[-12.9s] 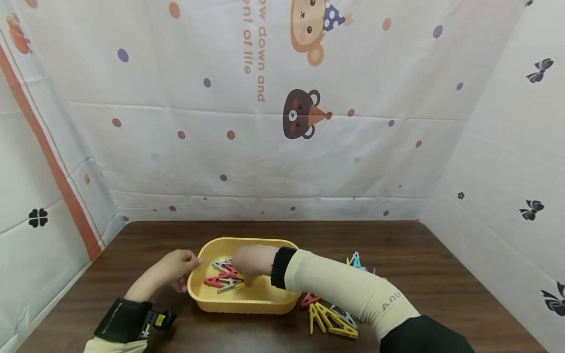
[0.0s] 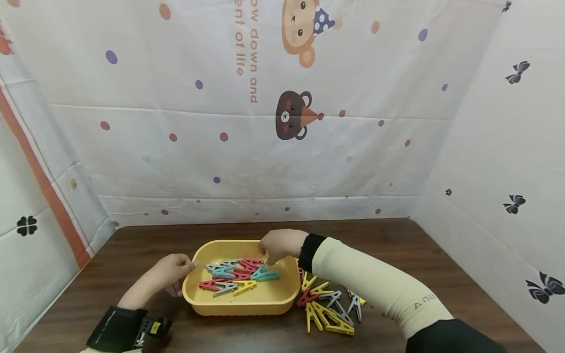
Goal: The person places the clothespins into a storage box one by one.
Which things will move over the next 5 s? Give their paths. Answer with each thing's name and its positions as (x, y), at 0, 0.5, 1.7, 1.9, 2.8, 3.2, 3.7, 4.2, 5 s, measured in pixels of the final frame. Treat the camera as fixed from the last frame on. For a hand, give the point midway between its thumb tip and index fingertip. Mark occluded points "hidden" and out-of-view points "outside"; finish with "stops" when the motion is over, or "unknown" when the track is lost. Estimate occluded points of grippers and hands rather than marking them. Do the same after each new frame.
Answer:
gray clothespin: (331, 297) (331, 297) (330, 299) (316, 296) (240, 277) (242, 282) stops
right hand: (267, 264) (302, 270) (335, 305) unknown

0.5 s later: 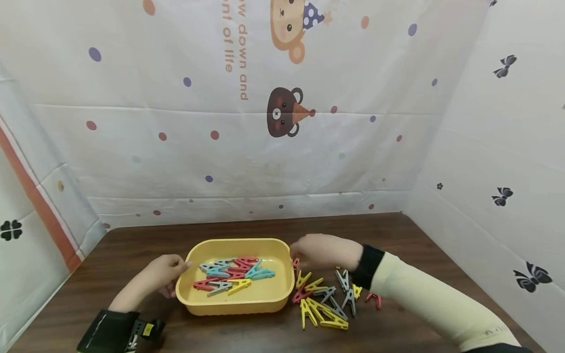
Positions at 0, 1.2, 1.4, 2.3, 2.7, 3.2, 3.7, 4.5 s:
gray clothespin: (326, 293) (324, 295) (310, 292) (234, 276) (236, 281) stops
right hand: (296, 267) (329, 301) unknown

